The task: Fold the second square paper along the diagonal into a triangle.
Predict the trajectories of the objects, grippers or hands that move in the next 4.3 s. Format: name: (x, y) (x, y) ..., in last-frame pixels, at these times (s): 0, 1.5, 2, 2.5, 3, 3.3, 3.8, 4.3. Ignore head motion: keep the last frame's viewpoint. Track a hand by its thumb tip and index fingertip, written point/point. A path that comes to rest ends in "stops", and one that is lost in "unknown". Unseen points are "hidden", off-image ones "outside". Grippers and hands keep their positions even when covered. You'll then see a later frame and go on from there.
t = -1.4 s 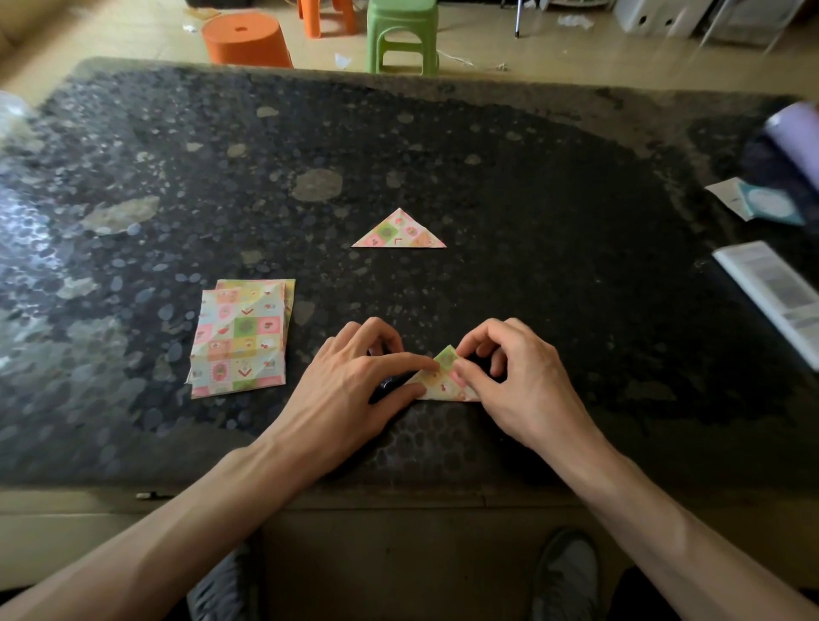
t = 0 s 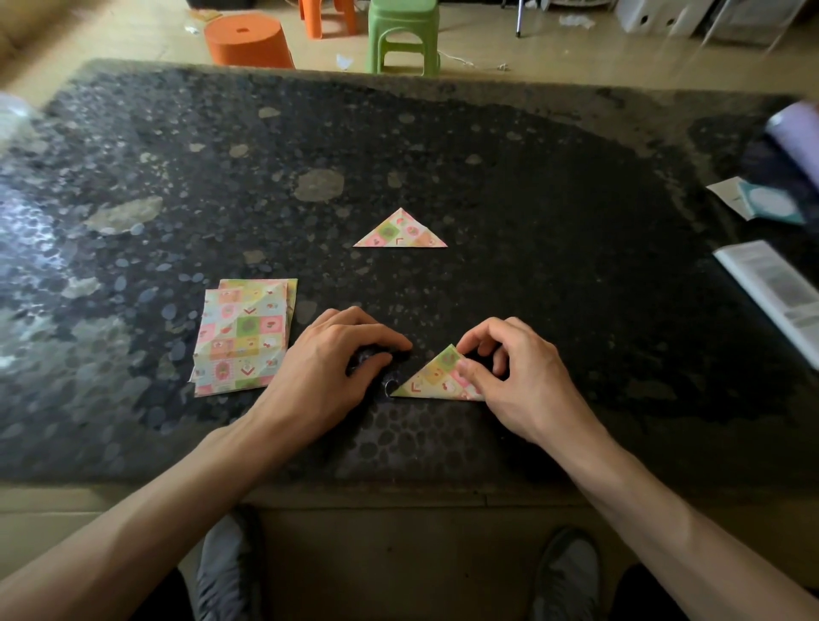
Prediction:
left hand: (387, 353)/(410, 342) (424, 383)/(434, 363) (395, 383)/(436, 363) (406, 387)/(436, 365) (405, 385)/(435, 365) (407, 383)/(423, 368) (406, 382)/(426, 367) (418, 386)/(426, 367)
right hand: (459, 362)/(461, 352) (412, 385)/(451, 347) (410, 389)/(450, 347) (400, 396)/(451, 346) (399, 394)/(450, 345) (397, 395)/(450, 346) (404, 394)/(449, 344) (409, 392)/(447, 342)

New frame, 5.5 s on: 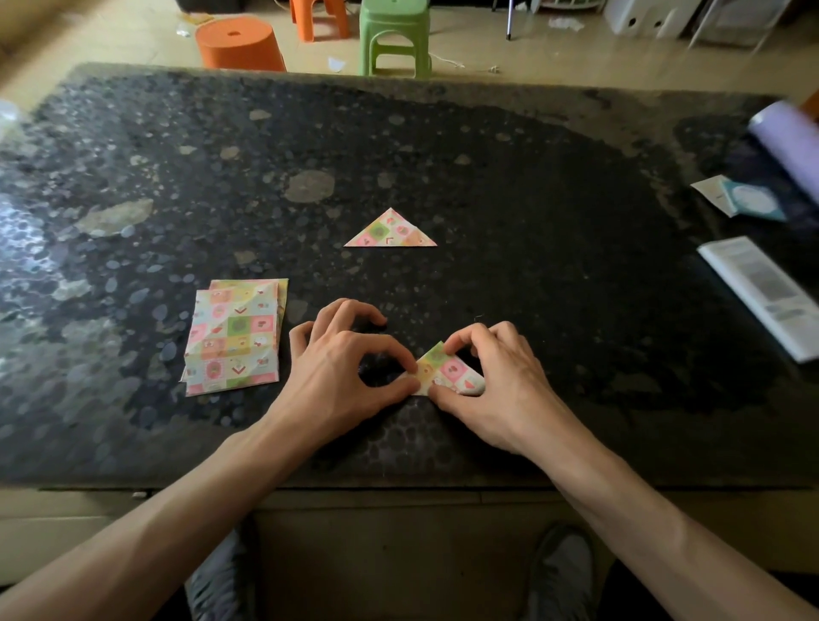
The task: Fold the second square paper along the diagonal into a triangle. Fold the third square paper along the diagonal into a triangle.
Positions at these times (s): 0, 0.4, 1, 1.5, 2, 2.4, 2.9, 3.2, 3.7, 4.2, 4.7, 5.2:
pastel patterned origami paper: (442, 374) (441, 373) (439, 374) (441, 375) (439, 375) (439, 370) (406, 297) (374, 284) (356, 227) (339, 229) stops
left hand: (422, 382)/(413, 366) (419, 381)/(431, 365) (419, 378)/(432, 363) (433, 387)/(433, 365) (436, 395)/(433, 369) (431, 386)/(435, 367) (404, 317)/(409, 317) (388, 308)/(396, 313) (312, 261)/(331, 264) (214, 243)/(234, 240) (228, 330)/(192, 277) (236, 338)/(199, 277)
right hand: (425, 387)/(444, 344) (424, 382)/(448, 349) (444, 386)/(470, 343) (467, 389)/(485, 354) (492, 391)/(497, 358) (479, 379)/(483, 351) (430, 342)/(433, 338) (411, 314)/(412, 321) (384, 232)/(392, 237) (353, 237)/(363, 241) (211, 336)/(291, 308) (245, 313)/(266, 308)

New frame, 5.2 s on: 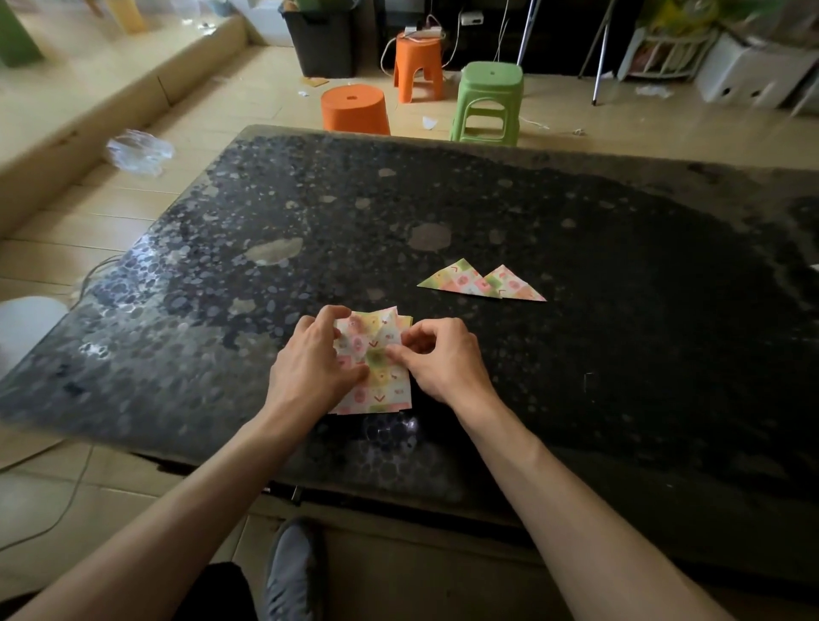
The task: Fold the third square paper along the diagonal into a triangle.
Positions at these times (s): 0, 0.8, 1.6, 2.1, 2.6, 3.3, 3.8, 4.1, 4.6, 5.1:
pastel patterned origami paper with white back: (371, 360) (487, 356) (516, 408) (539, 389) (537, 397) (522, 414) (515, 412) stops
left hand: (370, 366)/(348, 310) (429, 376)/(476, 340) (512, 370)/(514, 380) (558, 444)/(537, 407) (515, 410)/(514, 410) (538, 440)/(532, 441) (529, 419)/(506, 423) (523, 416)/(500, 420) (523, 422)/(492, 419) (518, 416)/(529, 403)
right hand: (384, 345)/(398, 343) (515, 347)/(517, 334) (566, 383)/(561, 385) (590, 395)/(587, 384) (586, 435)/(577, 412) (563, 451)/(557, 442) (565, 419)/(574, 430) (568, 420)/(575, 432) (562, 419)/(579, 435) (559, 417)/(582, 436)

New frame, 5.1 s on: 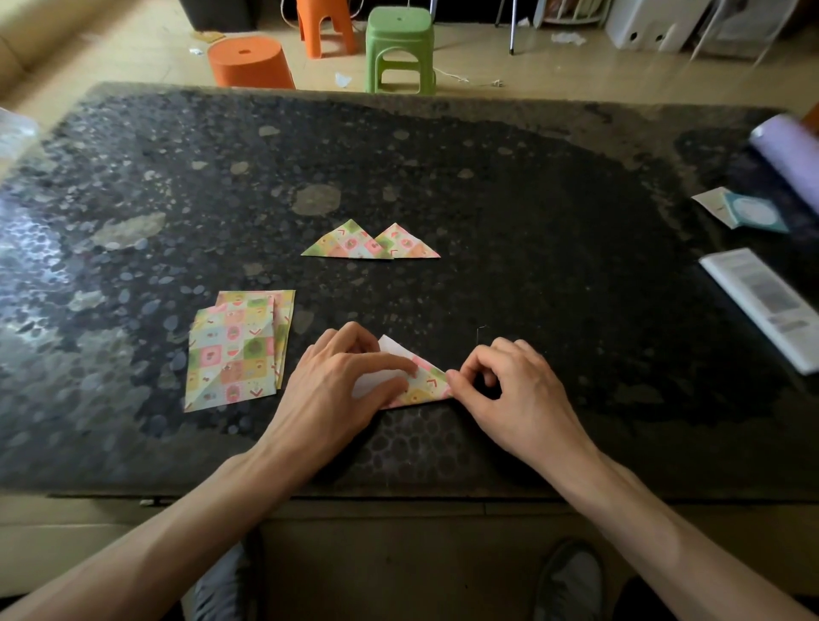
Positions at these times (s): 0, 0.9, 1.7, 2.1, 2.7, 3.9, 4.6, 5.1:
right hand: (448, 376)/(471, 392) (449, 376)/(471, 389) (446, 375)/(467, 387) (448, 376)/(468, 386) (429, 391)/(465, 388) (446, 384)/(464, 383) (418, 395)/(462, 381) (433, 397)/(462, 373)

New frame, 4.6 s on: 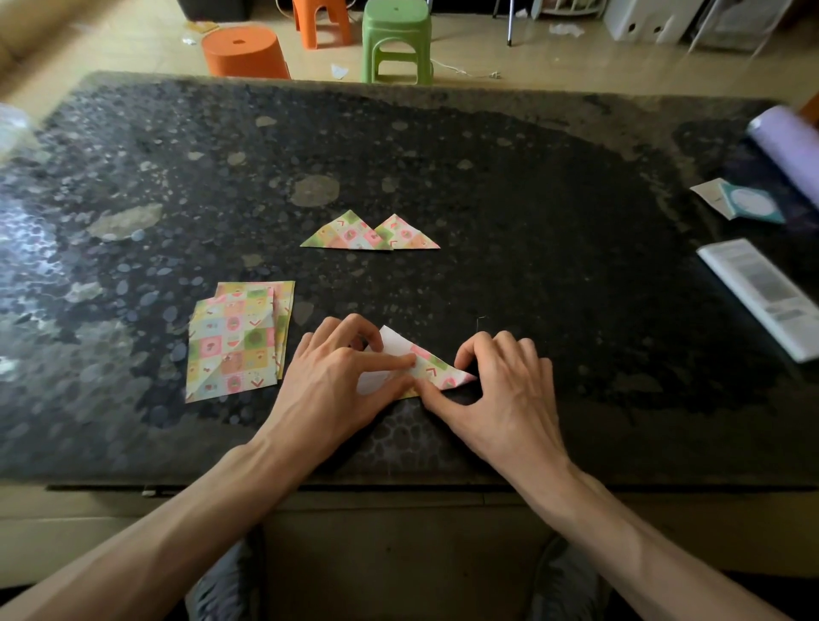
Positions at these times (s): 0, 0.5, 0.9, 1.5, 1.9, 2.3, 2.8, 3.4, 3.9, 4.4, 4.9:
left hand: (413, 382)/(413, 359) (410, 380)/(412, 357) (413, 376)/(413, 357) (411, 378)/(413, 357) (412, 380)/(414, 357) (411, 379)/(413, 358) (402, 380)/(415, 357) (369, 390)/(408, 346) (383, 388)/(408, 354) (388, 391)/(407, 356) (379, 392)/(392, 324)
right hand: (419, 385)/(463, 371) (434, 387)/(463, 363) (447, 383)/(469, 360) (472, 376)/(485, 355) (456, 373)/(471, 357) (429, 383)/(454, 353) (417, 385)/(454, 354) (417, 385)/(454, 353) (417, 387)/(454, 354) (391, 396)/(445, 356) (380, 398)/(445, 357)

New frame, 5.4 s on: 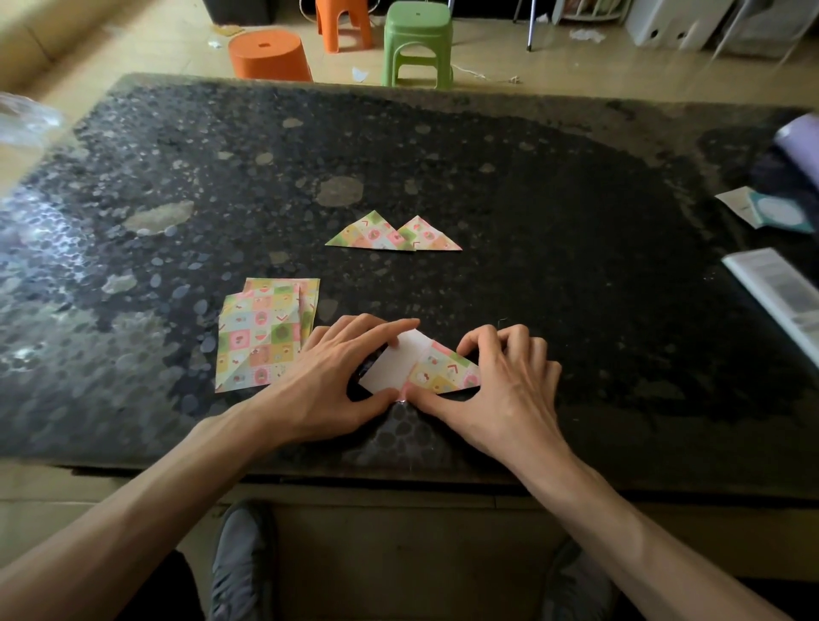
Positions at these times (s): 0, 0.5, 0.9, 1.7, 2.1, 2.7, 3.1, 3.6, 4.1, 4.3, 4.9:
pastel patterned origami paper with white back: (424, 366) (423, 367) (422, 368) (424, 367) (429, 372) (420, 341) (420, 354) stops
left hand: (403, 390)/(412, 315) (409, 386)/(413, 319) (394, 390)/(413, 316) (397, 399)/(421, 317) (402, 391)/(419, 297) (407, 371)/(413, 348) (418, 400)/(435, 373) (417, 377)/(413, 376) (419, 377)/(413, 380) (433, 376)/(417, 373) (429, 372)/(415, 368)
right hand: (405, 396)/(464, 355) (435, 388)/(465, 350) (491, 385)/(478, 352) (466, 366)/(469, 344) (473, 357)/(465, 345) (444, 375)/(444, 354) (433, 419)/(436, 382) (446, 402)/(442, 382) (442, 386)/(448, 379) (438, 381)/(445, 376) (447, 395)/(443, 369)

